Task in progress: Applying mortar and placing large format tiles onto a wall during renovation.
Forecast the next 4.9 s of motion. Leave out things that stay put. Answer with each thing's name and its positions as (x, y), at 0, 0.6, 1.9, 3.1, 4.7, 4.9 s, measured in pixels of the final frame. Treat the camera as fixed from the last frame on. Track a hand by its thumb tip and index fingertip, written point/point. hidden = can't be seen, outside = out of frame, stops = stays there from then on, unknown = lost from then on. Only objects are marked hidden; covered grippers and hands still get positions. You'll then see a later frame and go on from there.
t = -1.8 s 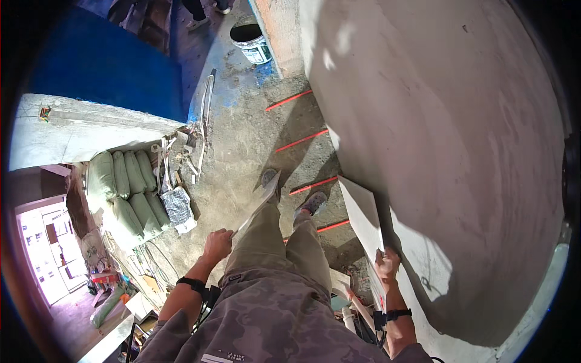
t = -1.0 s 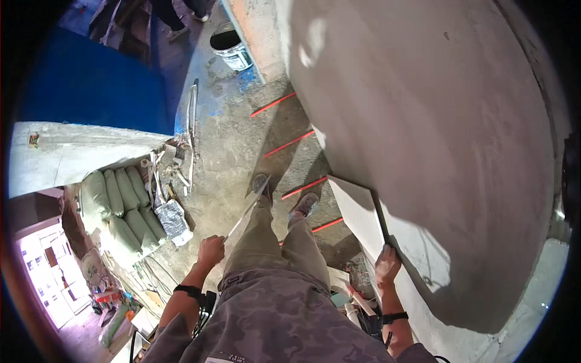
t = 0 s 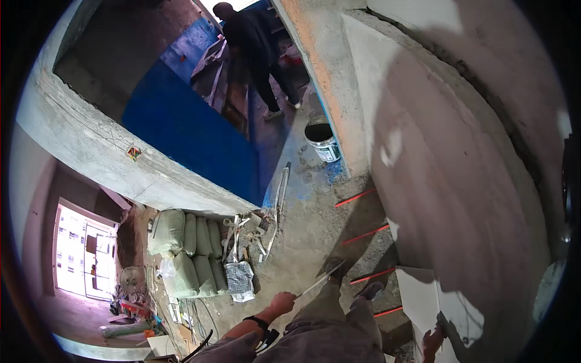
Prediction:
large beige tile: (320, 280) (325, 275) (372, 247) (402, 266) stops
left hand: (292, 302)/(294, 299) (300, 275)/(298, 272) (346, 225)/(346, 222) (392, 236)/(393, 232) stops
right hand: (429, 333)/(439, 324) (403, 345)/(405, 342) (431, 325)/(433, 323) (292, 330)/(293, 329) (288, 325)/(289, 324) (292, 329)/(293, 328)

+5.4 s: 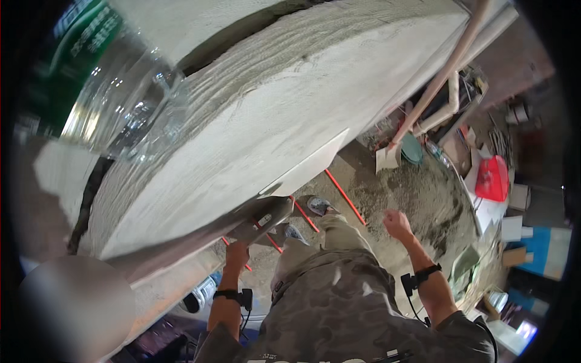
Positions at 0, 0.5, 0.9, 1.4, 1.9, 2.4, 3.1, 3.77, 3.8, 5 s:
large beige tile: (261, 219) (259, 235) (259, 241) (257, 240) (253, 242) (254, 242) (254, 241) (255, 242) (255, 241) (256, 231)
large beige tile: (307, 168) (304, 170) (303, 170) (304, 176) (316, 179) (312, 177) (314, 177) (312, 177) (312, 177) (311, 167)
left hand: (247, 248)/(246, 246) (259, 258)/(255, 256) (261, 255)/(258, 252) (260, 254)/(257, 252) (257, 252)/(257, 251) (255, 249)/(255, 248) (253, 247)/(253, 249) (254, 248)/(254, 248) (254, 248)/(254, 248) (253, 248)/(250, 244)
right hand: (387, 217)/(386, 216) (316, 168)/(307, 159) (317, 172)/(304, 161) (317, 173)/(308, 164) (327, 181)/(329, 178) (325, 177)/(325, 175) (324, 175)/(327, 173) (323, 172)/(325, 169) (323, 172)/(325, 169) (342, 160)/(338, 157)

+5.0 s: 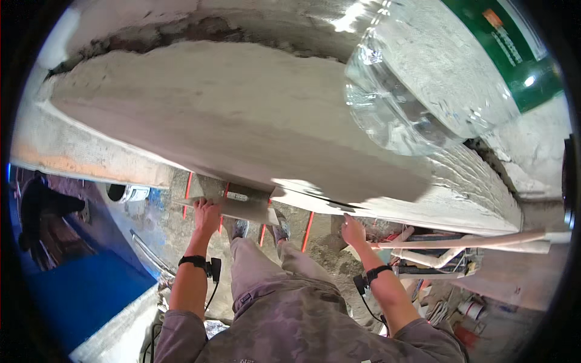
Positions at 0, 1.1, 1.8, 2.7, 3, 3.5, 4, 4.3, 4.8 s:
left hand: (218, 214)/(219, 209) (216, 213)/(216, 211) (218, 208)/(218, 204) (217, 203)/(216, 200) (212, 204)/(212, 200) (189, 212)/(192, 212) (186, 210)/(188, 209) (186, 206)/(188, 206) (186, 199)/(191, 198)
right hand: (345, 224)/(344, 219) (347, 215)/(347, 217) (314, 211)/(314, 212) (331, 209)/(330, 211) (313, 211)/(315, 211) (261, 221)/(256, 224) (259, 221)/(254, 223) (258, 219)/(253, 220) (259, 211)/(254, 212)

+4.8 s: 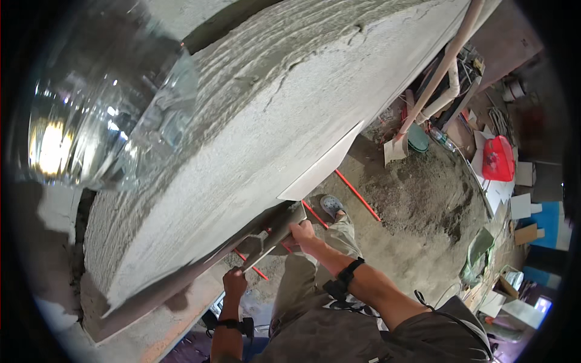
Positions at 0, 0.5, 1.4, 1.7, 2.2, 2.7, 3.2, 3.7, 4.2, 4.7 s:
large beige tile: (272, 236) (269, 234) (256, 226) (257, 226) (259, 225) (278, 239) (278, 240) (249, 265) (234, 267) (234, 264)
left hand: (242, 274)/(244, 270) (238, 268)/(237, 268) (230, 260)/(222, 255) (220, 266)/(210, 265) (227, 259)/(220, 261) (250, 268)/(254, 264) (251, 267)/(253, 263) (220, 299)/(220, 292) (207, 298)/(208, 293) (204, 294)/(204, 289)
right hand: (289, 225)/(288, 229) (283, 220)/(282, 226) (366, 230)/(365, 233) (367, 229)/(366, 234) (286, 220)/(270, 207) (313, 225)/(314, 207) (317, 215)/(321, 214) (274, 256)/(277, 258) (253, 260)/(255, 261) (249, 258)/(251, 260)

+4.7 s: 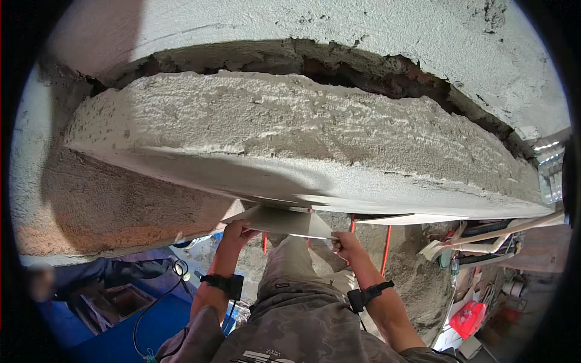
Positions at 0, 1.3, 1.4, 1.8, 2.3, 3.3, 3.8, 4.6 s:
large beige tile: (281, 221) (278, 214) (279, 210) (277, 201) (269, 198) stops
left hand: (247, 222)/(249, 218) (245, 208)/(246, 205) (246, 205)/(247, 202) (275, 210)/(277, 211) (296, 210)/(297, 202) (272, 264)/(270, 263) (308, 242)/(303, 245) (412, 255)/(412, 254)
right hand: (333, 233)/(333, 236) (337, 219)/(334, 221) (343, 221)/(340, 225) (380, 274)/(380, 278) (385, 309)/(385, 311) (381, 319)/(379, 320) (370, 329)/(366, 330) (373, 354)/(371, 353)

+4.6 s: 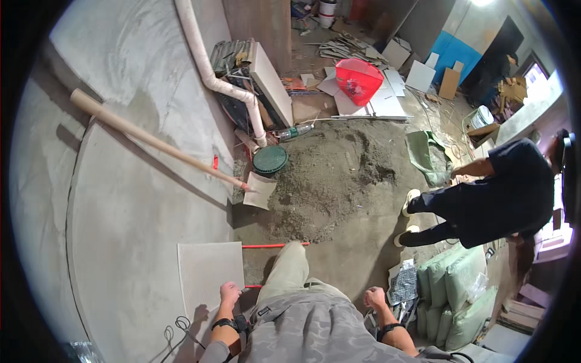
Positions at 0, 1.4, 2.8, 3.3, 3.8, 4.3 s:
large beige tile: (272, 83) (272, 83) (296, 82) (292, 75) (283, 140) (289, 277)
left hand: (236, 287)/(237, 285) (311, 213)/(312, 211) (397, 148)/(398, 153) (382, 168)/(382, 173) (331, 222)/(333, 221) (290, 279)/(291, 276)
right hand: (368, 292)/(366, 294) (275, 69)/(269, 65) (299, 49)/(299, 49) (296, 43)/(289, 38) (296, 99)/(288, 99) (305, 252)/(294, 244)

